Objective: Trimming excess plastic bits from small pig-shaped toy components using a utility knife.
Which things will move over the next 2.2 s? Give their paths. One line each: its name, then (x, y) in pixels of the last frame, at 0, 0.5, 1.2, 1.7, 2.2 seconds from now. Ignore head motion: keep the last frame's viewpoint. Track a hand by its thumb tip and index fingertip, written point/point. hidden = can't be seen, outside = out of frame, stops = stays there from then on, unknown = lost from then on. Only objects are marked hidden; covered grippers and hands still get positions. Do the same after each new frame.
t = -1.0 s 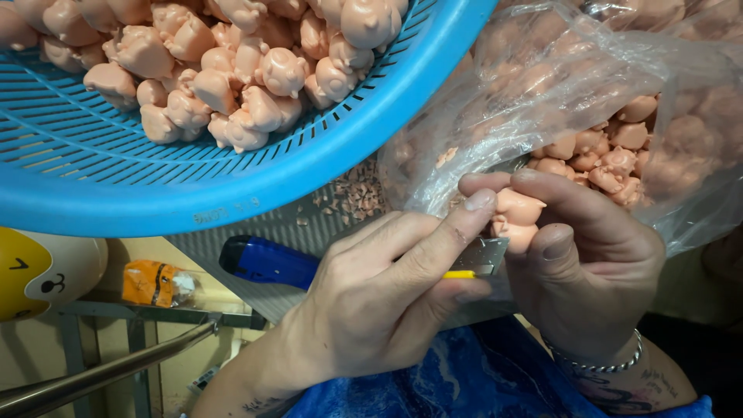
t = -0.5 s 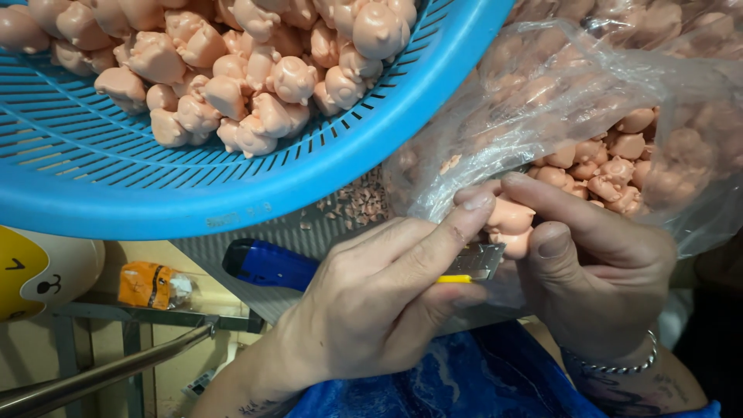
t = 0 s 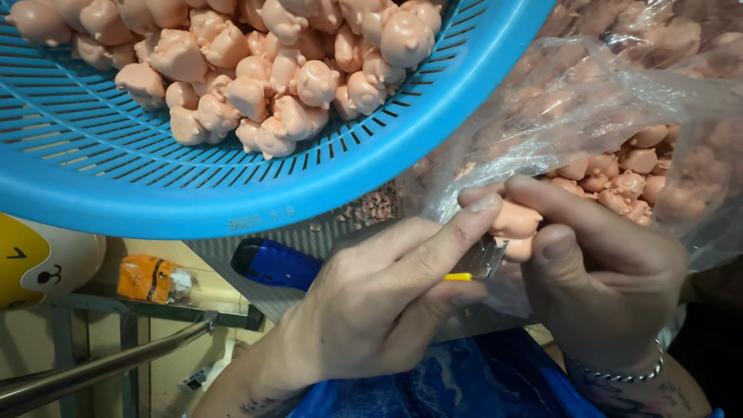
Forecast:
yellow utility knife: (466, 265) (449, 264) (446, 257) (456, 253) (455, 249)
pink plastic pig toy: (515, 229) (613, 165) hidden hidden hidden
left hand: (474, 290)/(488, 212) (473, 296)/(465, 198) (475, 285)/(465, 190) (482, 279)/(468, 184) (481, 277)/(465, 184)
right hand: (541, 241)/(523, 194) (611, 218)/(614, 127) (485, 269)/(479, 237) (519, 251)/(517, 183) (582, 227)/(541, 205)

